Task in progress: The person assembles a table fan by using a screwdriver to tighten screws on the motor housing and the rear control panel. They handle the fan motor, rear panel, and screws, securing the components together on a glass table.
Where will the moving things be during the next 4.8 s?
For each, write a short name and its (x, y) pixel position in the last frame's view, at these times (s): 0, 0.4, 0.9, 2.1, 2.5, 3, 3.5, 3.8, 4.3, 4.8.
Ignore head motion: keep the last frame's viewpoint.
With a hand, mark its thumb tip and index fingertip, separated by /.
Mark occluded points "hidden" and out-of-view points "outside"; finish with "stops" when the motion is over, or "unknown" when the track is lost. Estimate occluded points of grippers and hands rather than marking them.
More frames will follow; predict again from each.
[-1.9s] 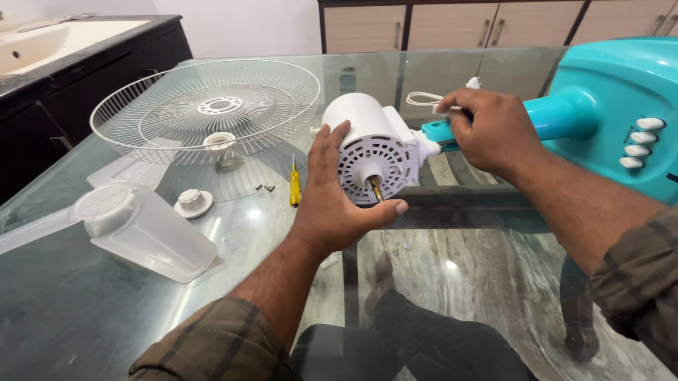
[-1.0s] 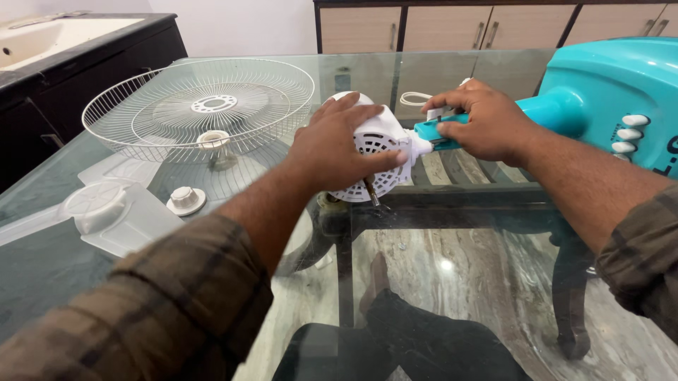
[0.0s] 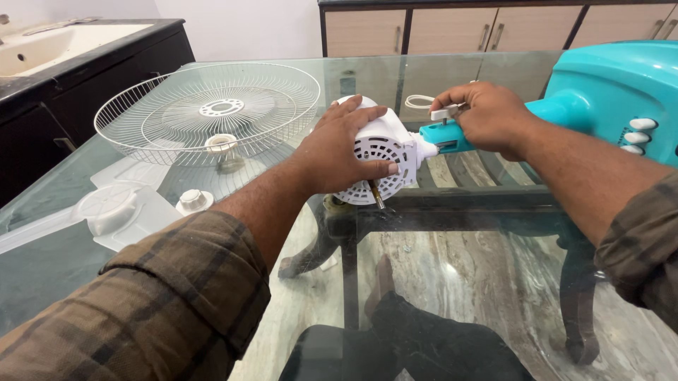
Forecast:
right hand: (445, 123)/(434, 116) (425, 128)/(439, 115) (456, 117)/(439, 105) (447, 123)/(437, 114) (434, 118)/(439, 108) (452, 114)/(435, 115) (447, 114)/(438, 97) (459, 115)/(441, 110) (431, 120)/(440, 109) (447, 109)/(437, 97)

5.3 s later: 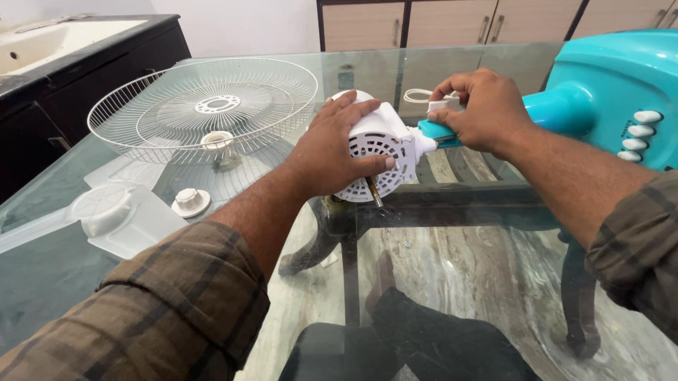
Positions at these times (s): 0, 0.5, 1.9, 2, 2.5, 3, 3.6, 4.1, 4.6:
teal table fan body with white motor: (549, 110) (548, 111) (537, 109) stops
white wing-knob bolt: (442, 106) (444, 107) (443, 139) (444, 140) (420, 167) (399, 143) (268, 165) (267, 164) hidden
left hand: (391, 167)/(376, 104) (391, 168)/(375, 105) (390, 165)/(374, 101) (388, 166)/(373, 102) (413, 175)/(420, 145) (405, 140)/(409, 127) (283, 162)/(268, 162) (285, 158)/(270, 164) (290, 165)/(279, 175)
right hand: (430, 119)/(437, 101) (445, 114)/(435, 103) (453, 142)/(456, 144) (457, 142)/(456, 147) (434, 162)/(432, 168) (437, 154)/(425, 166) (425, 166)/(426, 173) (423, 172)/(424, 178) (424, 172)/(424, 177)

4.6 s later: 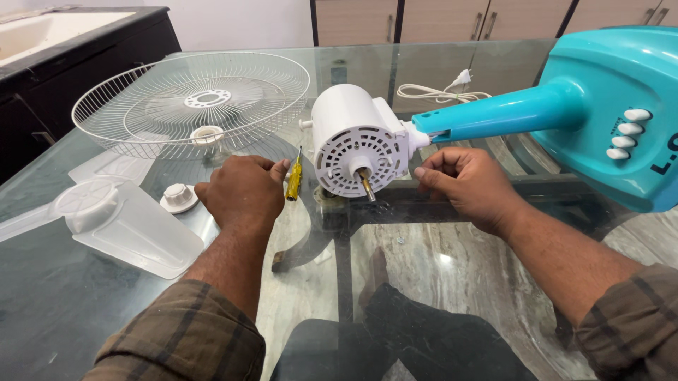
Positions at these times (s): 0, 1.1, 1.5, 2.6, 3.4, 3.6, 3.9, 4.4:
teal table fan body with white motor: (533, 108) (532, 102) (522, 100) (517, 98) stops
left hand: (286, 165)/(274, 175) (382, 168)/(360, 98) (350, 139)/(334, 116) (338, 150)/(338, 138) (350, 155)/(341, 139) (350, 153)/(341, 140) (348, 155)/(340, 143) (354, 166)/(336, 123)
right hand: (420, 173)/(421, 178) (458, 144)/(495, 112) (452, 145)/(476, 122) (459, 149)/(484, 113) (657, 40)/outside (646, 67)/(677, 20) (632, 95)/(669, 21) (616, 99)/(662, 40)

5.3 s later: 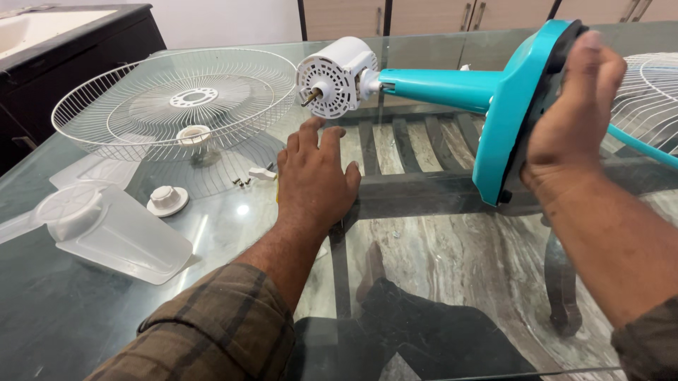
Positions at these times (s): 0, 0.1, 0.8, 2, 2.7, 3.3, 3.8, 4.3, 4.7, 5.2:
teal table fan body with white motor: (466, 91) (467, 89) (461, 88) (455, 104) (413, 95) (418, 96) (409, 86) (418, 87) (426, 89) (419, 91)
left hand: (352, 168)/(338, 130) (352, 168)/(337, 131) (394, 183)/(363, 130) (443, 186)/(406, 126) (350, 154)/(310, 108) (345, 167)/(319, 110) (336, 157)/(300, 103) (347, 154)/(313, 113) (369, 173)/(324, 115) (369, 170)/(306, 99)
right hand: (597, 43)/(578, 40) (620, 53)/(589, 57) (562, 98)/(554, 113) (551, 98)/(532, 132) (463, 162)/(494, 131) (486, 123)/(515, 104) (465, 139)/(501, 106) (461, 118)/(472, 96) (458, 124)/(460, 113) (440, 156)/(481, 94)

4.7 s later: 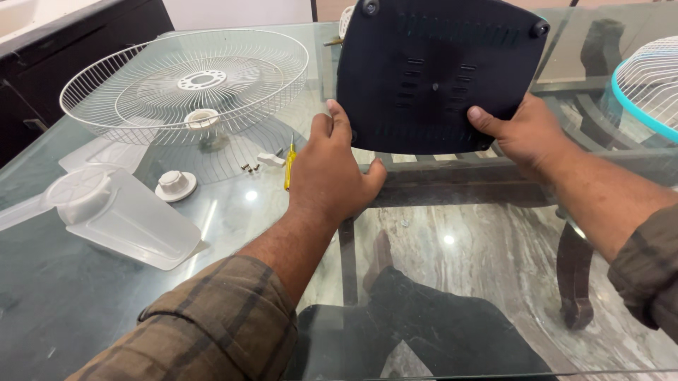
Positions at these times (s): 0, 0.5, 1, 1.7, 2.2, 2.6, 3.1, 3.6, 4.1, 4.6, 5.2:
yellow screwdriver: (289, 165) (289, 165) (289, 165) (289, 165) (289, 165) (283, 158) (289, 167) (418, 172) (500, 135) (498, 125) (484, 125)
left hand: (374, 161)/(329, 100) (374, 158)/(310, 83) (378, 160)/(314, 86) (362, 159)/(332, 106) (360, 168)/(354, 167) (294, 172)/(279, 156) (293, 178)/(278, 164) (408, 176)/(398, 154) (372, 128)/(328, 102) (390, 158)/(348, 119) (382, 174)/(366, 149)
right hand: (469, 112)/(471, 100) (449, 145)/(495, 80) (460, 153)/(532, 81) (475, 118)/(539, 83) (435, 158)/(460, 173) (439, 156)/(460, 168) (440, 157)/(460, 169) (422, 171)/(422, 152) (479, 107)/(500, 98) (470, 119)/(512, 100) (461, 130)/(504, 89)

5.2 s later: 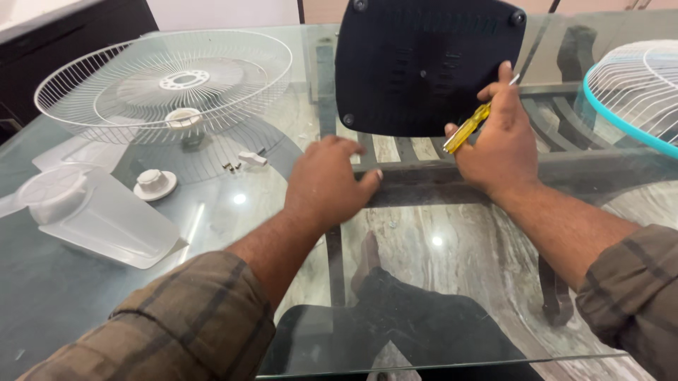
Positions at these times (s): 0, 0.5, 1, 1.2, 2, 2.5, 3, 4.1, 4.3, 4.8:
yellow screwdriver: (472, 124) (420, 177) (367, 150) (364, 148) (364, 159) stops
left hand: (375, 174)/(358, 149) (402, 209)/(393, 164) (382, 162)/(369, 147) (386, 167)/(368, 154) (382, 177)/(368, 167) (383, 171)/(362, 166) (383, 178)/(362, 164) (389, 173)/(361, 174) (386, 173)/(358, 170) (384, 171)/(355, 175)
right hand: (451, 130)/(492, 90) (407, 168)/(419, 154) (372, 153)/(386, 119) (366, 154)/(352, 144) (367, 142)/(353, 155) (369, 140)/(350, 152) (366, 143)/(347, 151) (358, 131)/(349, 151) (364, 134)/(352, 152) (364, 137)/(349, 153)

